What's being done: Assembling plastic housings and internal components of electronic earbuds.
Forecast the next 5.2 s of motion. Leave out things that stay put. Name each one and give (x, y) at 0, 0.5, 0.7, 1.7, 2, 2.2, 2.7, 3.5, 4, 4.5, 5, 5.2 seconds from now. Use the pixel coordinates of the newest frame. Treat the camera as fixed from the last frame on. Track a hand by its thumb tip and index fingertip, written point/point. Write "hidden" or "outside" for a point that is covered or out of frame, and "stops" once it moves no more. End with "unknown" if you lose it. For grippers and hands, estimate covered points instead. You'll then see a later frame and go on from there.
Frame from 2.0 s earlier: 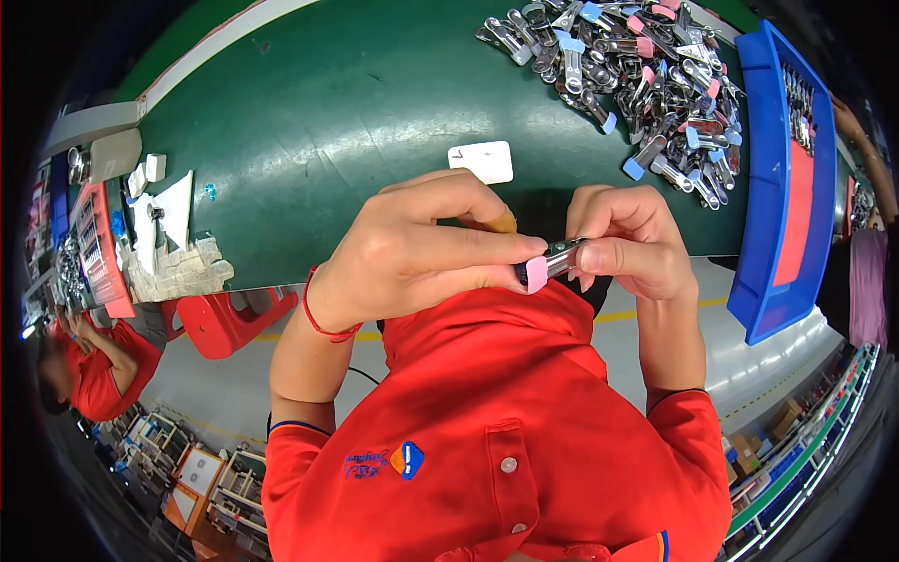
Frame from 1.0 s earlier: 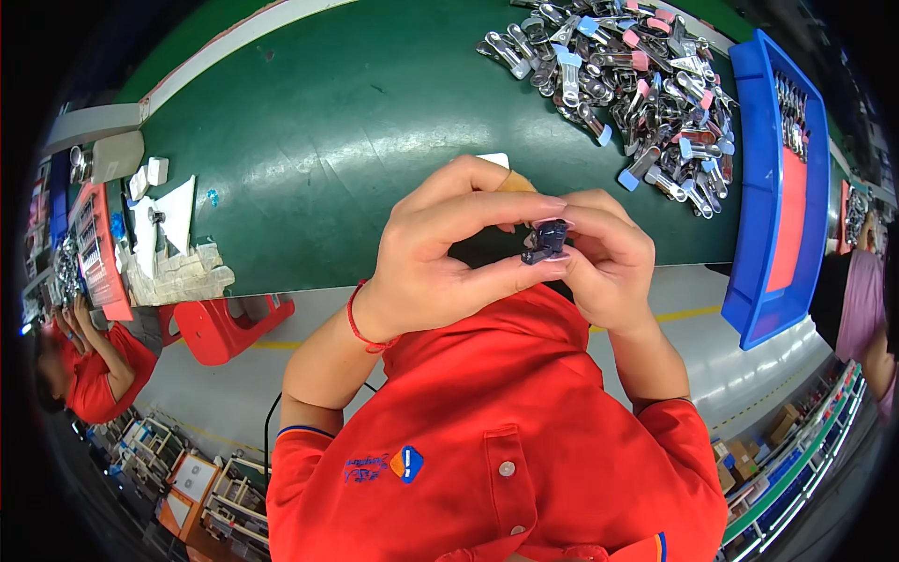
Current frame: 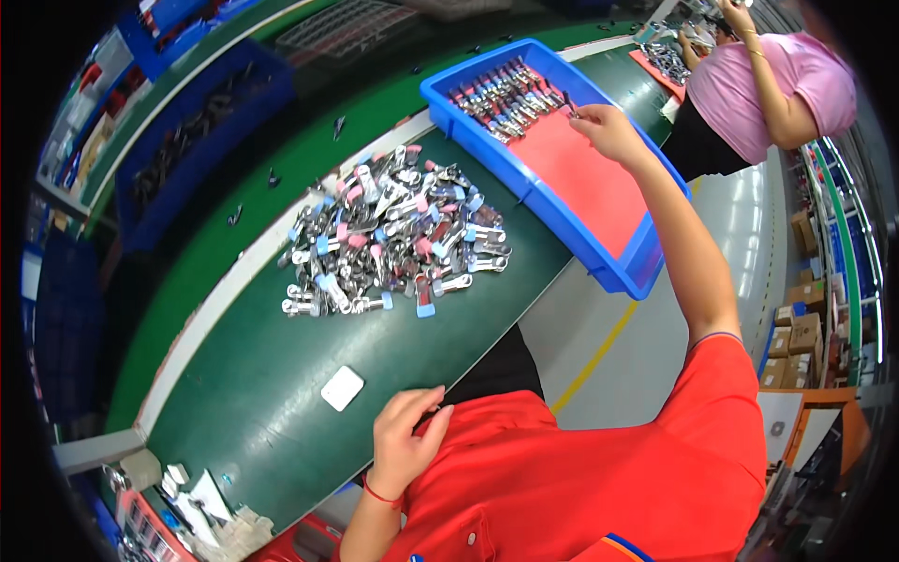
pink-tipped metal clip: (575, 112) (565, 92) (566, 107) (525, 192) (525, 192) (525, 192) (525, 192) hidden hidden hidden hidden hidden
dark blue earbud: (569, 103) (562, 81) (560, 96) (519, 168) (519, 168) (519, 168) (519, 168) hidden hidden hidden hidden hidden
dark blue earbud: (272, 178) (272, 178) (272, 178) (272, 178) (272, 178) (272, 178) (272, 178) (272, 178) (272, 178) (272, 178) (297, 264) (311, 302)
left hand: (444, 409)/(439, 389) (439, 384)/(441, 375) (436, 391)/(438, 382) (436, 392)/(438, 386) (438, 392)/(441, 385) (438, 393)/(440, 386) (439, 392)/(441, 384) (460, 370)/(458, 366) (453, 396)/(451, 386) (447, 402)/(443, 391) (390, 413)/(375, 405) (345, 395)/(315, 383)
right hand: (575, 118)/(577, 116) (570, 100)/(570, 95) (578, 118)/(574, 110) (526, 169)/(525, 157) (498, 162)/(507, 144) (496, 166)/(505, 148) (519, 136)/(525, 126) (546, 190)/(540, 184) (542, 166)/(541, 165) (540, 153)/(545, 154) (223, 234)/(224, 210) (222, 235)/(224, 223)

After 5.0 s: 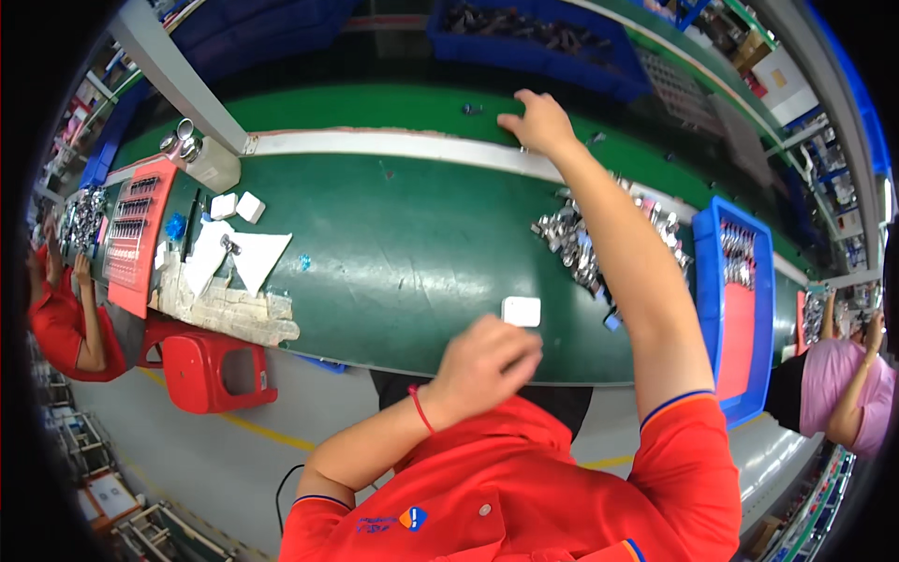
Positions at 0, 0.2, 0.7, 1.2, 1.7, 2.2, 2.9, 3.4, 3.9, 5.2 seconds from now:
white plastic earbud jig: (521, 311) (521, 311) (520, 315) (541, 330) (544, 335) (530, 319) (539, 308) stops
dark blue earbud: (527, 182) (527, 216) (523, 321) (540, 338) (536, 339) (527, 324) (519, 308) (512, 301) (518, 293) (540, 344)
blue-tipped metal clip: hidden hidden (589, 279) (589, 279) (589, 279) (589, 279) (591, 281) (590, 287) (569, 315) (558, 337)
left hand: (531, 356)/(531, 341) (505, 312)/(498, 281) (518, 337)/(520, 300) (522, 355)/(534, 316) (528, 362)/(530, 316) (520, 347)/(522, 304) (516, 323)/(524, 296) (501, 306)/(517, 290) (511, 304)/(523, 283) (532, 344)/(538, 340)
right hand: (507, 114)/(519, 102) (508, 114)/(513, 109) (539, 333)/(537, 316) (546, 346)/(548, 305) (557, 360)/(550, 315) (539, 337)/(539, 309) (578, 289)/(585, 268) (593, 298)/(597, 286) (579, 328)/(584, 290) (584, 349)/(582, 338)

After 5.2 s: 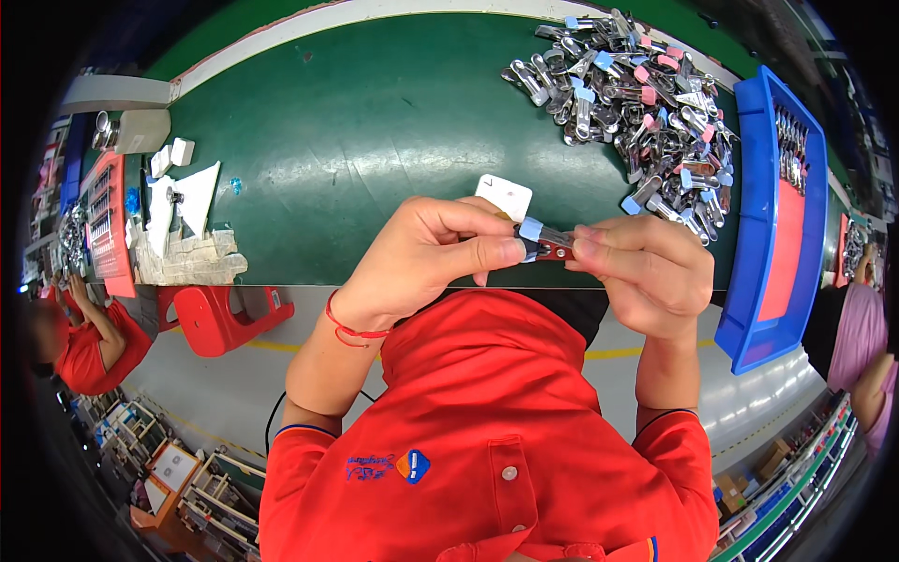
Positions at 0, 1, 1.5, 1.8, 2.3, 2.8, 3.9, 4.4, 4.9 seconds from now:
dark blue earbud: (525, 247) (524, 276) (525, 288) (523, 288) (517, 277) (518, 281) (676, 283) (761, 184) hidden
blue-tipped metal clip: (551, 240) (557, 272) (557, 282) (557, 284) (557, 276) (558, 281) (705, 297) (761, 197) hidden
left hand: (511, 251)/(523, 242) (505, 289)/(533, 250) unknown
right hand: (590, 257)/(584, 245) (581, 268)/(583, 267) (582, 275)/(590, 275) (585, 283)/(585, 279) (577, 263)/(567, 275) (582, 268)/(570, 268) (690, 289)/(715, 264) (756, 212)/(752, 211) (777, 213)/(780, 194)

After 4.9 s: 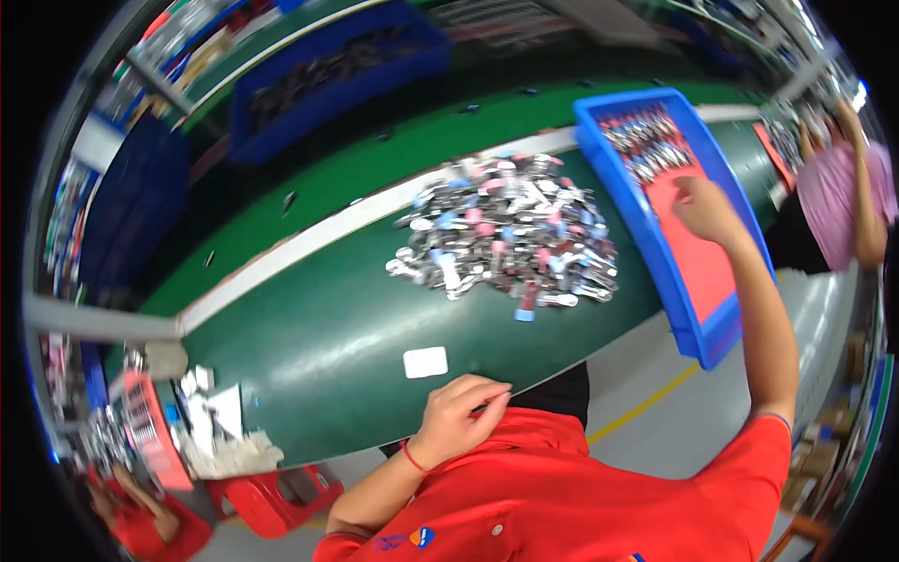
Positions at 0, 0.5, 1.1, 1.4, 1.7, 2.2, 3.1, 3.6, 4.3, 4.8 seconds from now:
dark blue earbud: (384, 136) (395, 204) (422, 333) (434, 358) (442, 369) (442, 374) (436, 366) (426, 361) (415, 342) (444, 379)
blue-tipped metal clip: hidden hidden hidden hidden hidden hidden hidden hidden (449, 349) (455, 368)
left hand: (500, 396)/(503, 388) (468, 403)/(463, 388) (430, 369)/(411, 340) (439, 376)/(417, 346) (447, 383)/(426, 355) (449, 390)/(428, 358) (444, 379)/(442, 351) (426, 372)/(429, 347) (413, 353)/(421, 332) (433, 377)/(444, 365)
right hand: (670, 203)/(665, 183) (385, 143)/(368, 141) (442, 327)/(427, 310) (457, 364)/(442, 341) (457, 375)/(443, 332) (463, 370)/(444, 352) (511, 304)/(498, 287) (566, 242)/(559, 219) (473, 360)/(467, 343) (477, 379)/(477, 367)

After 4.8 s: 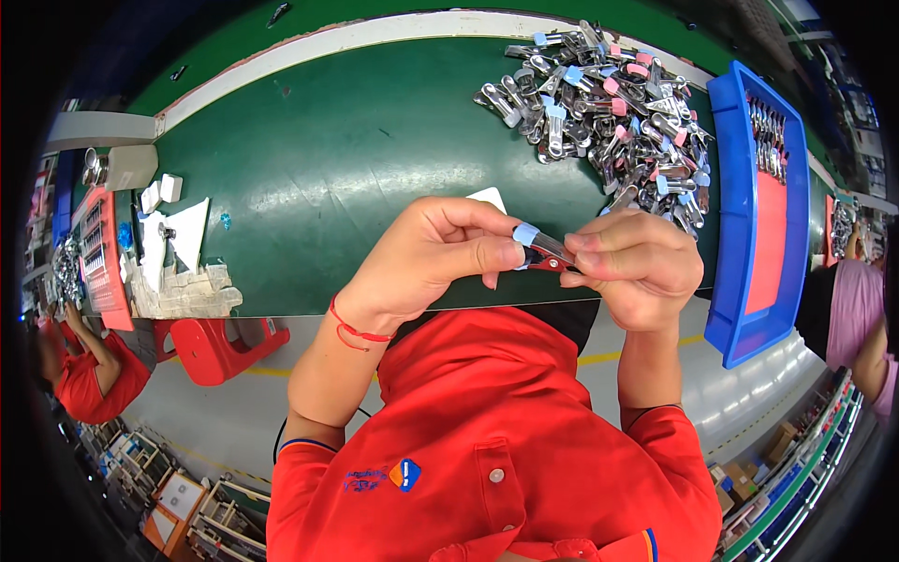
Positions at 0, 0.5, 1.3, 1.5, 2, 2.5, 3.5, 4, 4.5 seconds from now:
dark blue earbud: (521, 256) (508, 268) (519, 303) (522, 297) (506, 269) (535, 259) (512, 268) (518, 299) (522, 308)
blue-tipped metal clip: (545, 249) (557, 264) (550, 296) (552, 290) (548, 266) (561, 259) (546, 268) (549, 291) (550, 300)
left hand: (505, 248)/(520, 238) (511, 282)/(531, 246) unknown
right hand: (563, 274)/(582, 261) (587, 261)/(588, 241) (579, 289)/(593, 288) (580, 287)/(592, 286) (560, 276)/(578, 237) (552, 271)/(561, 236) (561, 275)/(557, 242) (572, 288)/(568, 290) (570, 292)/(576, 295)

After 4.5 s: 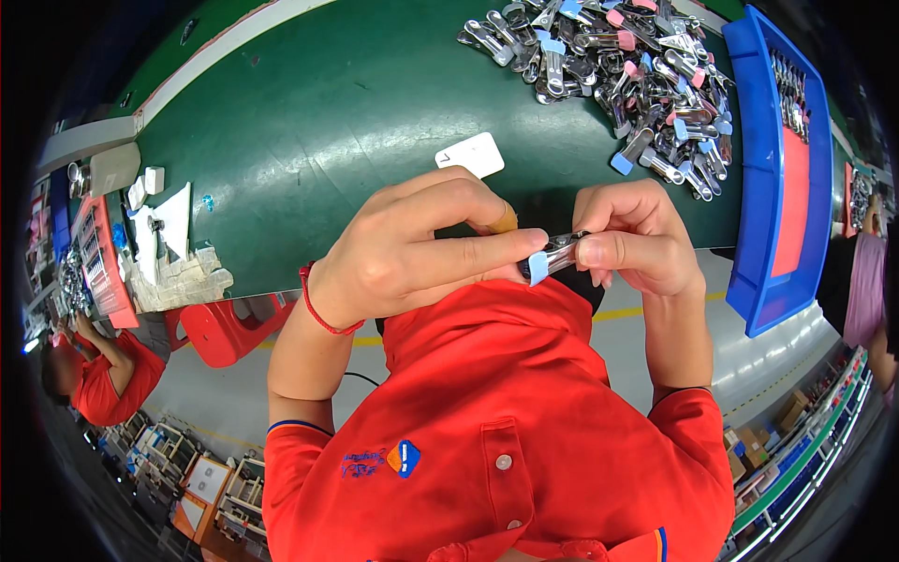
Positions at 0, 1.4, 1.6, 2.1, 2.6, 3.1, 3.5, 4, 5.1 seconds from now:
white plastic earbud jig: (471, 156) (471, 156) (471, 156) (471, 156) (471, 156) (479, 165) (489, 166) (488, 193) (464, 180)
dark blue earbud: (524, 267) (541, 224) (617, 217) (768, 136) hidden hidden hidden hidden hidden
blue-tipped metal clip: (556, 257) (561, 223) (634, 229) (767, 147) hidden hidden hidden hidden hidden
dark blue earbud: hidden hidden outside outside outside outside (533, 158) (499, 199) (485, 182)
left hand: (504, 277)/(536, 239) (545, 253)/(547, 188) (562, 262)/(559, 188) (541, 253)/(555, 236) (557, 261)/(566, 244) (490, 185)/(464, 131) (501, 197)/(483, 128) (500, 231)/(499, 158) (473, 211)/(466, 153)
right hand: (579, 247)/(587, 251) (547, 228)/(569, 193) (626, 246)/(655, 213) (766, 158)/(762, 157) outside outside (546, 171)/(534, 144) (536, 215)/(513, 180) (515, 202)/(505, 165)

